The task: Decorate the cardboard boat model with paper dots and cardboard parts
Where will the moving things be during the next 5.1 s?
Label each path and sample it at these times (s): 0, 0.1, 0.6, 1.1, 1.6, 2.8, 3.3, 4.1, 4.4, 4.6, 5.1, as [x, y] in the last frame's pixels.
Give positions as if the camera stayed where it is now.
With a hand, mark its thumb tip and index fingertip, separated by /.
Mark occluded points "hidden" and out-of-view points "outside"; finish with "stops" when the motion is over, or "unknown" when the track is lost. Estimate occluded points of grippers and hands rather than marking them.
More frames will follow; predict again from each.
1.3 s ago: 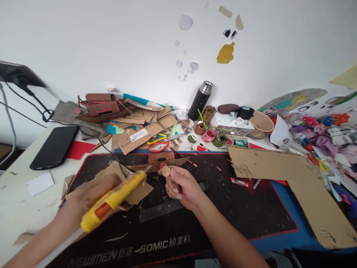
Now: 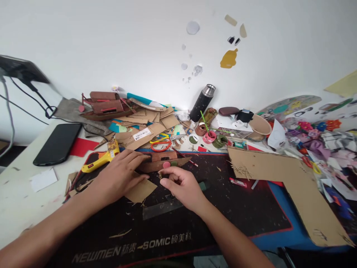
green cardboard dot: [161, 176] [162, 171] [157, 168] [158, 167] stops
left hand: [148, 174]/[149, 160] [148, 173]/[149, 160] [151, 171]/[151, 160] [155, 164]/[153, 161] [156, 163]/[153, 162] [157, 166]/[155, 162] [157, 166]/[153, 163] [155, 170]/[155, 161] [156, 169]/[157, 161] stops
right hand: [160, 180]/[159, 174] [161, 178]/[160, 170] [159, 173]/[157, 162] [161, 172]/[158, 162] [161, 172]/[158, 161] [170, 174]/[166, 166] [162, 180]/[159, 168] [168, 178]/[164, 165] [168, 178]/[165, 166] [170, 178]/[166, 166] [177, 173]/[174, 164]

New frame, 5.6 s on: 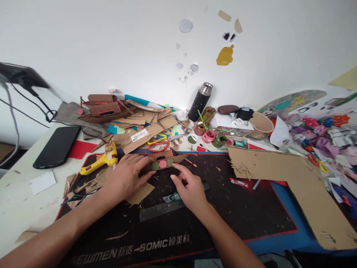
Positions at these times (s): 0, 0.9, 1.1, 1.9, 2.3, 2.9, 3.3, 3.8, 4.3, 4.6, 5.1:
small brown cardboard boat: [161, 159] [161, 162] [161, 162] [161, 162] [162, 164] [156, 155] [163, 162] [167, 166] [170, 165] stops
left hand: [153, 170]/[154, 163] [141, 164]/[138, 152] [105, 147]/[100, 145] [133, 169]/[130, 162] [144, 174]/[143, 173] [139, 168]/[140, 165] [147, 171]/[148, 169] [152, 172]/[153, 171] [160, 172]/[170, 162] [160, 173]/[173, 164] [161, 173]/[173, 166]
right hand: [174, 175]/[171, 165] [178, 174]/[172, 174] [178, 175]/[174, 179] [178, 173]/[176, 182] [181, 173]/[179, 183] [192, 164]/[191, 159] [194, 163]/[194, 162] [206, 164]/[205, 164] [202, 164]/[199, 163] [197, 165]/[193, 166] [197, 165]/[193, 166]

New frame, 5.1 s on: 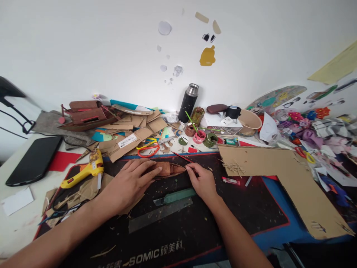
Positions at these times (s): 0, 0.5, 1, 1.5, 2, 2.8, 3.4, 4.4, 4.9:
small brown cardboard boat: [161, 170] [161, 169] [161, 170] [161, 170] [157, 170] [157, 170] [157, 170] [156, 170] [154, 167]
left hand: [150, 179]/[162, 170] [150, 178]/[162, 170] [154, 180]/[161, 170] [150, 180]/[159, 169] [120, 167]/[114, 169] [95, 171]/[95, 173] [110, 165]/[109, 169] [141, 177]/[142, 164] [138, 175]/[137, 162]

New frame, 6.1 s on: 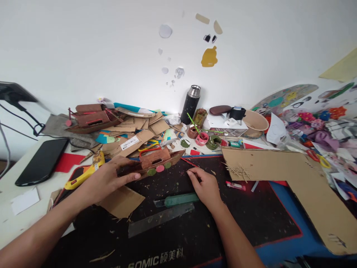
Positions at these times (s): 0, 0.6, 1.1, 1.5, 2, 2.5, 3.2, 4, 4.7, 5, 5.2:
small brown cardboard boat: [155, 162] [160, 166] [159, 165] [157, 165] [157, 168] [154, 170] [150, 152] [155, 162] stops
left hand: [141, 173]/[140, 164] [146, 178]/[143, 167] [147, 178]/[142, 168] [148, 181]/[145, 164] [147, 188]/[144, 163] [148, 175]/[170, 155] [154, 157]/[150, 133] [159, 168]/[156, 143] [157, 172]/[158, 144] [146, 159]/[148, 150] [140, 164]/[142, 161]

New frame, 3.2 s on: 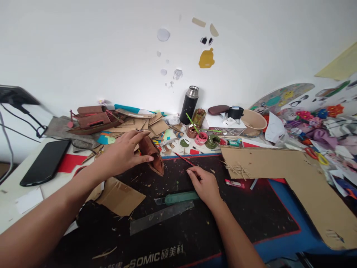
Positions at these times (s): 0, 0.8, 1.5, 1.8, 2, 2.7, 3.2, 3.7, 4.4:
small brown cardboard boat: [150, 152] [155, 161] stops
small red glue tube: [234, 183] [234, 183] [234, 183] [234, 183] [234, 183] [234, 183] [228, 183] [218, 181] [199, 180]
left hand: [154, 156]/[150, 133] [159, 167]/[155, 143] [157, 170]/[157, 143] [146, 158]/[148, 149] [140, 163]/[142, 160] [138, 198]/[141, 200] [140, 202]/[141, 202] [142, 204]/[144, 204] [146, 207]/[147, 208]
right hand: [190, 171]/[187, 173] [189, 171]/[186, 174] [189, 171]/[186, 173] [188, 171]/[185, 173] [188, 171]/[185, 172] [192, 172]/[190, 173] [227, 183]/[225, 176] [220, 181]/[218, 177] [197, 154]/[197, 153]

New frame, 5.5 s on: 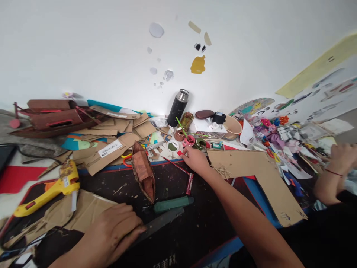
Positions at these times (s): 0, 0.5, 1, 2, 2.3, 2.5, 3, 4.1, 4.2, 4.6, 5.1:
small red paper piece: [180, 153] [175, 166] [145, 210] [145, 211] [144, 206] [145, 209] [144, 209] [182, 157] [186, 162] hidden hidden
left hand: [141, 225]/[139, 231] [143, 225]/[141, 232] [142, 213]/[143, 212] [147, 212]/[141, 215] [146, 209]/[141, 212] [146, 211]/[139, 214] [140, 211]/[133, 221] [138, 214]/[133, 222] [138, 215]/[134, 222] [137, 214]/[132, 222] [142, 222]/[130, 237]
right hand: [182, 155]/[184, 154] [178, 166]/[180, 169] [149, 209]/[152, 210] [147, 205]/[151, 211] [148, 203]/[150, 208] [149, 204]/[153, 212] [148, 206]/[151, 213] [186, 156]/[184, 159] [189, 158]/[186, 160] [208, 179]/[203, 182] [214, 176]/[210, 176]

